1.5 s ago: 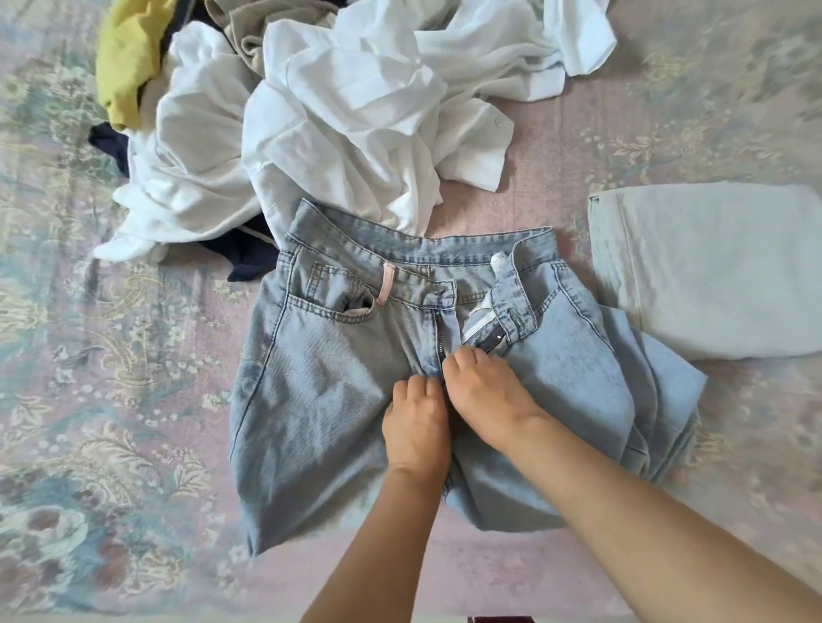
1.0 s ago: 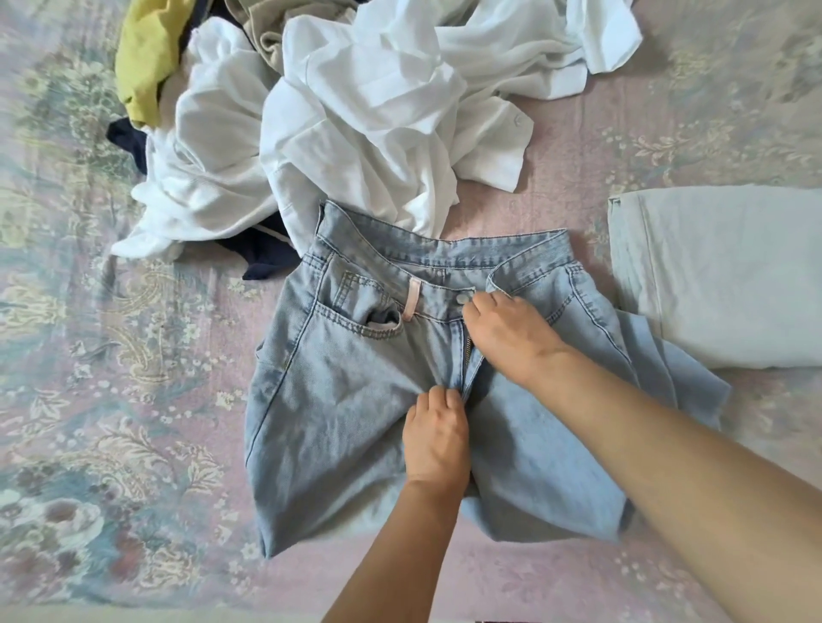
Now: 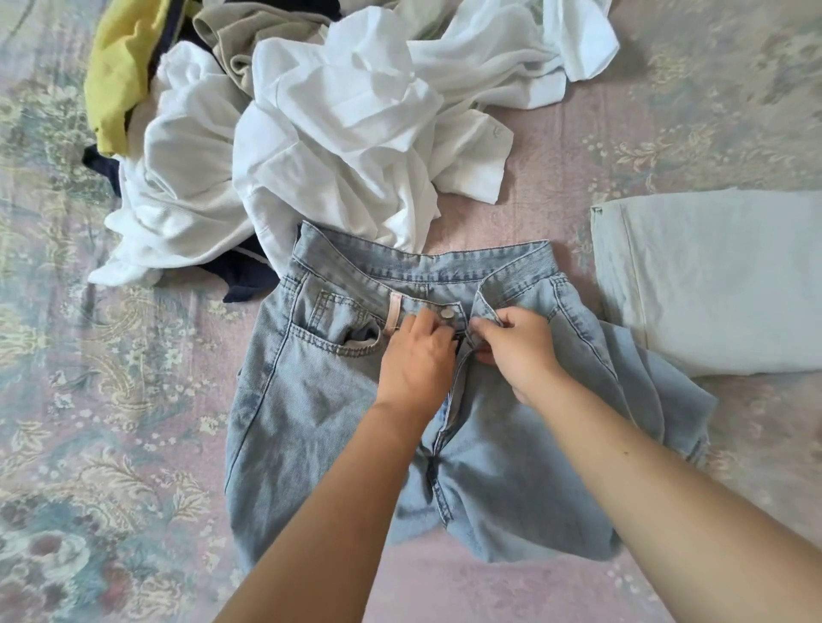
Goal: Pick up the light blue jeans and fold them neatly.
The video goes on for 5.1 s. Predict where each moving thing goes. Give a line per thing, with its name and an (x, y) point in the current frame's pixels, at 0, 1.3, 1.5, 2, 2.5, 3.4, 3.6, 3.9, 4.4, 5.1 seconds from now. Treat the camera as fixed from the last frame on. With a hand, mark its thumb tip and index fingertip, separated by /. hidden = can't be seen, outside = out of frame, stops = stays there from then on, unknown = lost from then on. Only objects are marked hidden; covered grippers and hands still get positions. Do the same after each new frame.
light blue jeans: (450, 405) (475, 436) (478, 452) (483, 464) (504, 474) (462, 414) (457, 409) (460, 409) (519, 390) hidden
left hand: (441, 340)/(441, 334) (474, 337)/(469, 340) (484, 348)/(480, 350) (482, 354)/(480, 360) (476, 361)/(472, 376) (356, 299)/(338, 287) (341, 269)/(298, 255) (334, 264)/(310, 270) outside unknown
right hand: (474, 318)/(480, 331) (492, 358)/(488, 344) (509, 353)/(495, 359) (500, 370)/(491, 391) (502, 389)/(502, 409) (557, 283)/(552, 285) (534, 257)/(552, 246) (529, 251)/(543, 263) outside unknown

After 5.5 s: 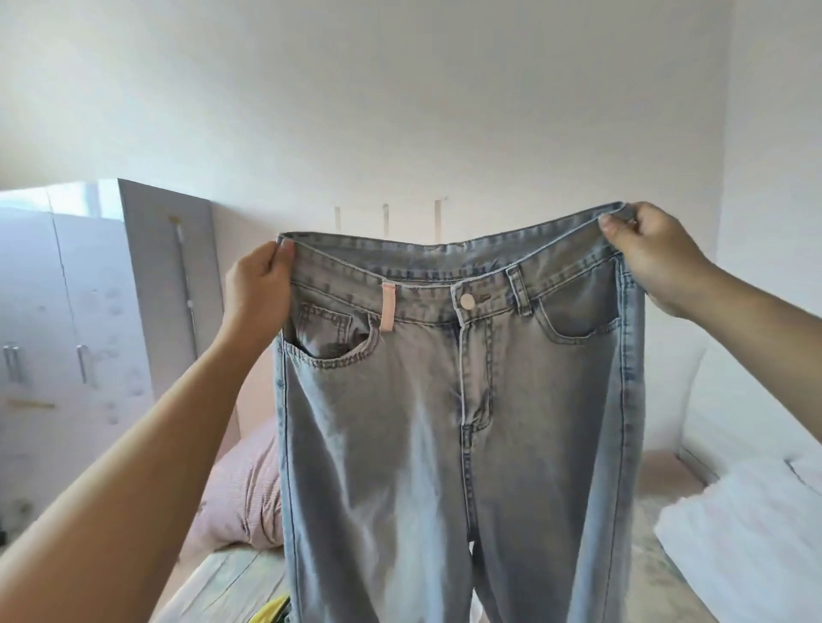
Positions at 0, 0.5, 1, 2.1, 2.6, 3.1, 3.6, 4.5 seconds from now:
light blue jeans: (462, 443) (493, 450) (530, 415) (439, 588) outside outside outside outside
left hand: (286, 243)/(282, 282) (277, 189)/(271, 227) (301, 190)/(301, 216) (377, 461)/(375, 467) outside/(427, 610) outside outside outside
right hand: (598, 213)/(596, 220) (643, 175)/(655, 195) (689, 148)/(681, 165) (496, 460)/(500, 461) outside/(487, 609) outside outside outside

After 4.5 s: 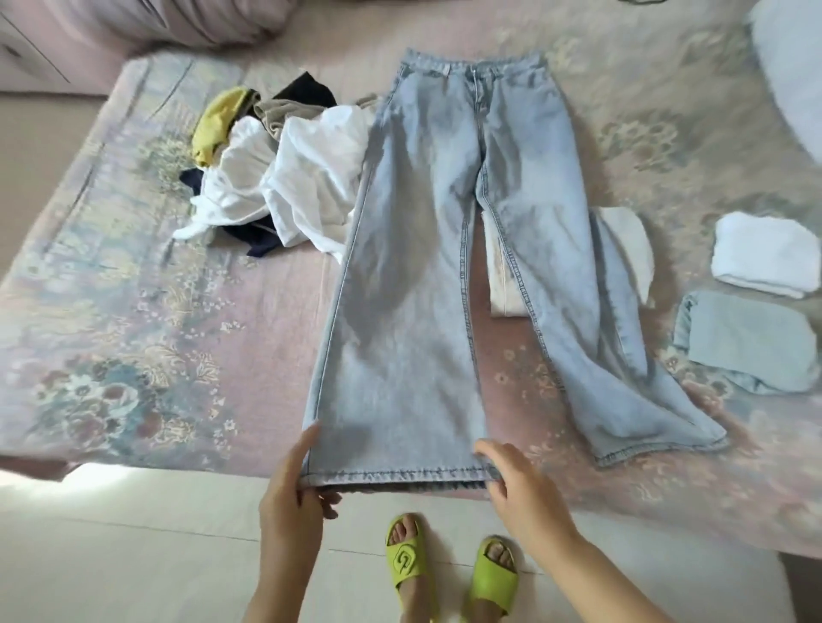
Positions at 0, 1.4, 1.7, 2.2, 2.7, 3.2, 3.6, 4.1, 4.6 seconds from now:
light blue jeans: (456, 251) (472, 198) (471, 198) (472, 199) (470, 201) (471, 201) (472, 201) (471, 200) (477, 206)
left hand: (294, 499)/(322, 431) (373, 265)/(369, 273) (377, 258)/(368, 257) (372, 255)/(363, 256) (336, 309)/(341, 323) (335, 311)/(337, 330) (355, 270)/(350, 272) (359, 228)/(350, 235) (404, 276)/(405, 249)
right hand: (491, 480)/(471, 442) (464, 299)/(473, 313) (467, 269)/(469, 281) (470, 266)/(474, 275) (476, 321)/(464, 332) (464, 345)/(459, 359) (460, 286)/(472, 288) (473, 246)/(478, 253) (427, 290)/(452, 262)

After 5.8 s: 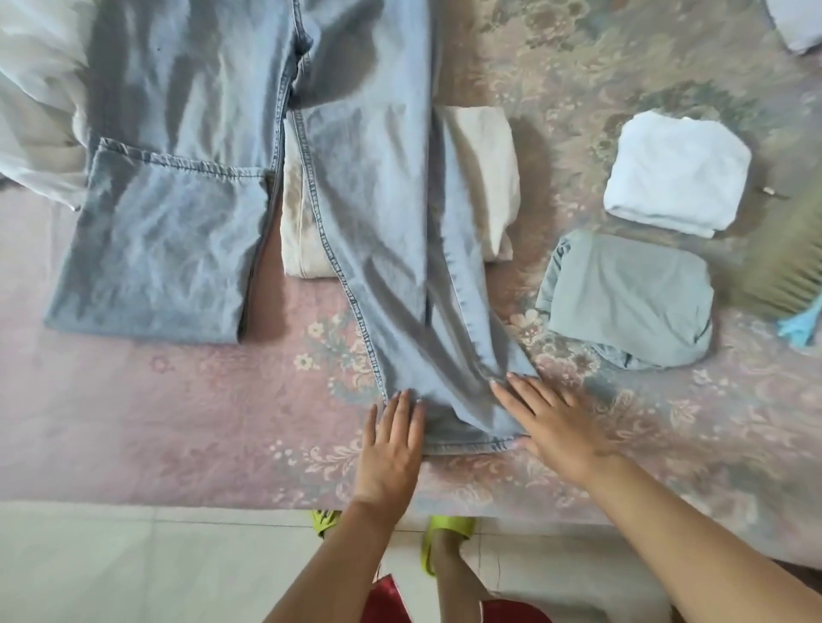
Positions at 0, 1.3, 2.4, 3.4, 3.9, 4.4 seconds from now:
light blue jeans: (321, 141) (292, 72) (256, 4) (318, 83) (314, 95) (314, 97)
left hand: (410, 472)/(411, 416) outside/(347, 492) (357, 314)/(335, 333) (314, 155)/(309, 163) (343, 166)/(338, 140) (389, 185)/(354, 154)
right hand: (520, 426)/(496, 372) (796, 560)/(713, 504) (613, 234)/(612, 233) (495, 139)/(502, 146) (481, 109)/(487, 101) (423, 173)/(422, 126)

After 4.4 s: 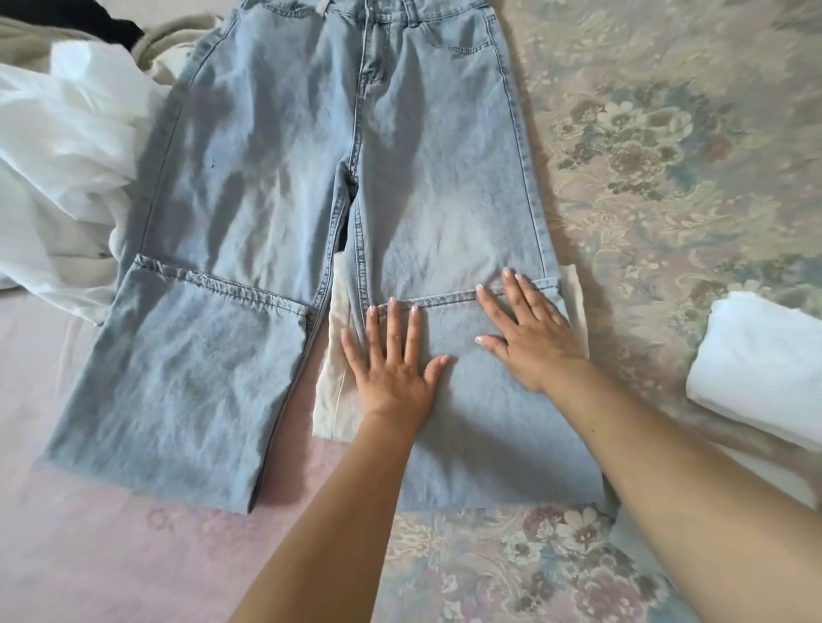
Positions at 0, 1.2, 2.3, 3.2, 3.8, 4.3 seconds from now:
light blue jeans: (372, 238) (248, 273) (224, 263) (213, 259) (217, 315) (232, 339)
left hand: (443, 348)/(408, 302) (394, 408)/(420, 396) (108, 409)/(97, 412) (123, 291)/(109, 283) (65, 510)/(59, 536) (178, 447)/(190, 401)
right hand: (481, 327)/(488, 277) (415, 496)/(407, 483) (248, 492)/(256, 504) (257, 476)/(262, 491) (258, 550)/(242, 592) (193, 480)/(233, 438)

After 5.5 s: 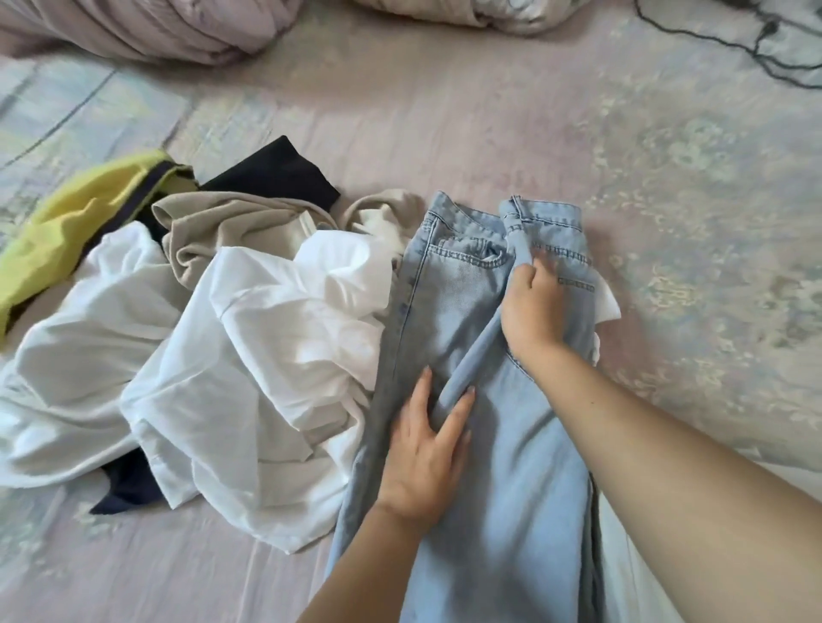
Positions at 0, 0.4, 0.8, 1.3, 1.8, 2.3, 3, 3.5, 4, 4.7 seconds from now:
light blue jeans: (495, 430) (470, 424) (480, 436) (463, 549) (468, 601) (465, 610) hidden hidden hidden hidden
left hand: (469, 430)/(474, 396) (373, 444)/(387, 393) (447, 455)/(441, 402) outside outside outside unknown
right hand: (532, 261)/(534, 251) (451, 255)/(464, 229) (485, 339)/(513, 291) outside outside outside unknown

